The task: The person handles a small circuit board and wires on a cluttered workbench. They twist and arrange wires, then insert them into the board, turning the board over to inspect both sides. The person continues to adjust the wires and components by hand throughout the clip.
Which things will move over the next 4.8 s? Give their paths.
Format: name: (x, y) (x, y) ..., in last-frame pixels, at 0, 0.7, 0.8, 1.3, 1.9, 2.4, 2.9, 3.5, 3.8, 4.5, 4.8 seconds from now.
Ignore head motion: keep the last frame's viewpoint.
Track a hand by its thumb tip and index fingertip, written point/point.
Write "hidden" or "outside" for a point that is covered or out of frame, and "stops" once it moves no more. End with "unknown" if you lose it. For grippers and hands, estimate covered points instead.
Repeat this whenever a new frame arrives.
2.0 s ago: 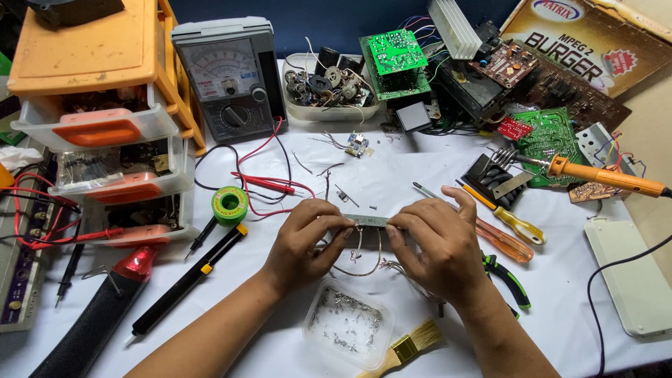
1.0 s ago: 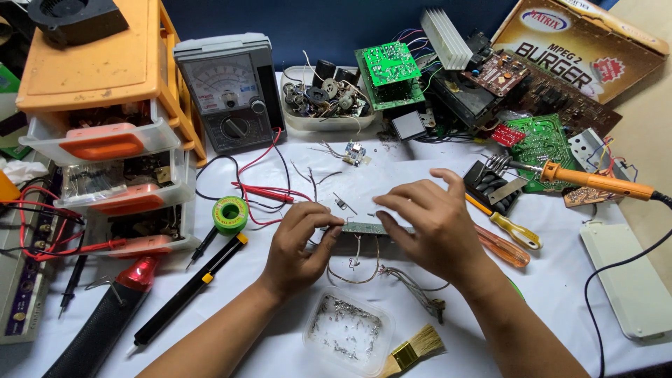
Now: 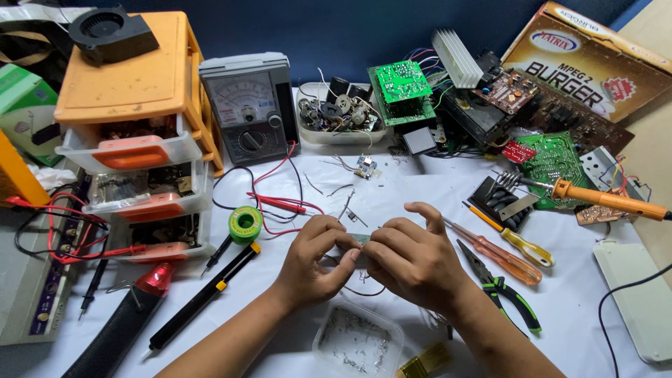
short white wire with stripped ends: (344, 208) (354, 216) (358, 217) (374, 221) (382, 221) (382, 225) (376, 222) (377, 226) (390, 235) (375, 216) (381, 223)
left hand: (358, 249)/(358, 246) (358, 258)/(356, 257) (360, 260)/(358, 258) (369, 261)/(369, 261) (373, 266)/(372, 263) (376, 268)/(373, 265) (375, 253)/(369, 246) (378, 253)/(365, 252) (381, 253)/(368, 259) (373, 245)/(362, 253) (377, 250)/(369, 250)
right hand: (362, 247)/(363, 251) (361, 258)/(370, 257) (366, 258)/(371, 260) (370, 258)/(380, 267) (382, 255)/(384, 266) (386, 259)/(385, 264) (379, 250)/(378, 252) (378, 251)/(384, 261) (385, 254)/(392, 264) (378, 252)/(385, 260) (384, 255)/(390, 263)

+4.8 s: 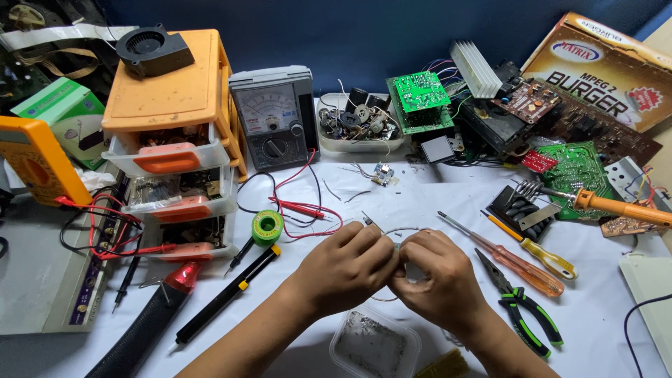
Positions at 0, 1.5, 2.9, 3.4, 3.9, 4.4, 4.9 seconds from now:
short white wire with stripped ends: (397, 230) (350, 196) (342, 198) (351, 194) (348, 195) (324, 201) (324, 202)
left hand: (392, 255)/(385, 256) (370, 237)/(370, 230) (360, 233)/(364, 226) (360, 224)/(357, 212) (373, 232)/(368, 208) (375, 235)/(376, 228) (377, 239)/(382, 237)
right hand: (399, 261)/(405, 269) (386, 231)/(377, 229) (414, 217)/(409, 222) (388, 233)/(383, 223) (384, 229)/(379, 227) (386, 229)/(380, 236) (392, 235)/(386, 241)

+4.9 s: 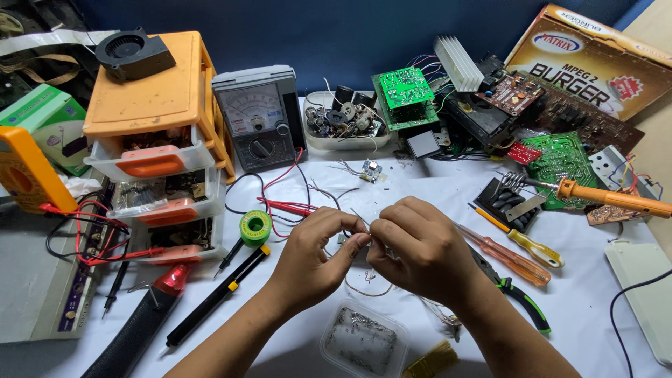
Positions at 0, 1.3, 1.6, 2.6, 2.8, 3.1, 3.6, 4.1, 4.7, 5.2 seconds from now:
short white wire with stripped ends: (309, 200) (311, 198) (310, 202) (364, 285) (375, 268) (379, 310) (370, 324) (367, 329) (369, 287) (357, 264)
left hand: (362, 235)/(367, 232) (358, 222)/(364, 204) (368, 245)/(378, 202) (350, 234)/(341, 238) (357, 246)/(345, 239) (368, 266)/(359, 252) (372, 264)/(363, 258) (364, 265)/(369, 263) (320, 206)/(325, 207) (341, 215)/(351, 192)
right hand: (377, 230)/(370, 236) (366, 217)/(363, 209) (377, 215)/(378, 207) (365, 242)/(366, 241) (357, 249)/(355, 235) (373, 254)/(372, 262) (382, 265)/(382, 278) (383, 270)/(390, 281) (374, 231)/(363, 241) (365, 220)/(354, 214)

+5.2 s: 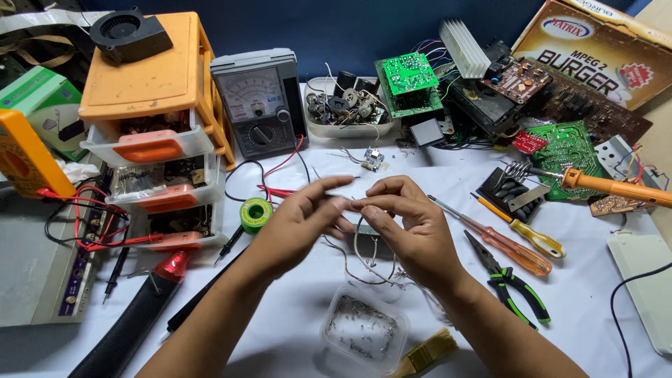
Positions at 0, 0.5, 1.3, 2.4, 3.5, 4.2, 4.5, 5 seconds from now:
small dark green circuit board with attached wires: (373, 232) (373, 232) (373, 232) (373, 232) (395, 229) stops
short white wire with stripped ends: (358, 252) (363, 262) (369, 269) (374, 252) (376, 245) (376, 245) (375, 251) (377, 245)
left hand: (342, 203)/(352, 181) (368, 229)/(376, 223) (374, 237)/(383, 237) (377, 234)/(376, 238) (369, 231)/(377, 234) (367, 227)/(376, 232) (377, 235)/(377, 241) (371, 230)/(379, 234)
right hand: (366, 208)/(355, 202) (384, 226)/(382, 203) (385, 233)/(384, 230) (394, 233)/(387, 247) (386, 232)/(391, 220) (381, 235)/(387, 222) (385, 243)/(378, 239) (384, 230)/(388, 228)

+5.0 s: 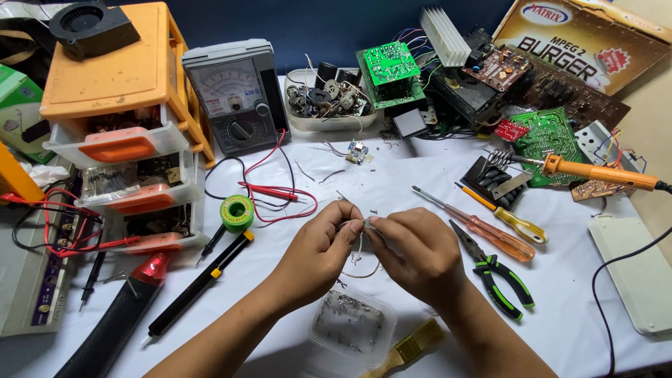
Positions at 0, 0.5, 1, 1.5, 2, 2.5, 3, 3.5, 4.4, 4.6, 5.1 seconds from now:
left hand: (354, 225)/(363, 228) (359, 225)/(366, 227) (353, 226)/(358, 226) (352, 237)/(354, 236) (351, 237)/(354, 234) (350, 237)/(353, 236) (355, 244)/(354, 249) (351, 240)/(348, 240) (356, 241)/(350, 245) (359, 240)/(347, 247) (357, 239)/(347, 241)
right hand: (366, 223)/(370, 222) (377, 224)/(365, 237) (372, 225)/(363, 233) (363, 232)/(362, 238) (364, 232)/(360, 238) (364, 229)/(364, 228) (374, 240)/(369, 254) (362, 236)/(361, 235) (360, 238)/(358, 242) (372, 239)/(364, 258) (361, 238)/(361, 236)

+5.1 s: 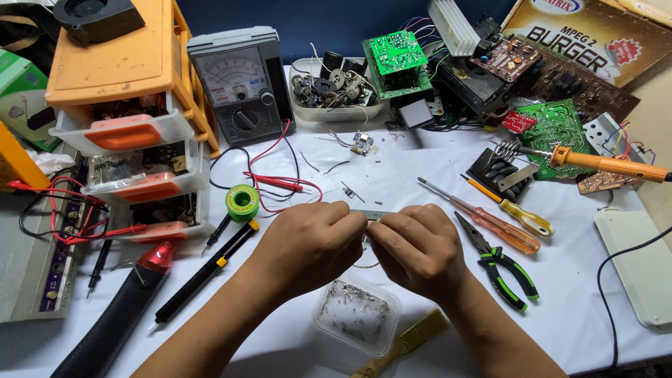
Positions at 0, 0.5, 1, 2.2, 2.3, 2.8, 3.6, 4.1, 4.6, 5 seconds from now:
small dark green circuit board with attached wires: (373, 215) (370, 216) (371, 215) (371, 215) (371, 215) (369, 217) (376, 199) (370, 219) (356, 235) (355, 239)
short white wire with stripped ends: (364, 239) (364, 236) (365, 232) (338, 247) (329, 236) (306, 244) (300, 259) (308, 260) (305, 268) (281, 256)
left hand: (362, 229)/(352, 232) (361, 224)/(351, 229) (362, 236)/(370, 216) (355, 211)/(363, 212) (335, 194)/(346, 193) (291, 217)/(298, 215) (287, 224)/(290, 226) (288, 219)/(292, 220) (287, 235)/(291, 235) (244, 226)/(249, 223)
right hand: (366, 229)/(366, 227) (381, 224)/(378, 225) (379, 226)/(373, 232) (373, 221)/(367, 207) (393, 205)/(386, 190) (378, 215)/(369, 198) (396, 212)/(384, 203) (385, 230)/(387, 236) (367, 244)/(353, 237) (368, 244)/(361, 240)

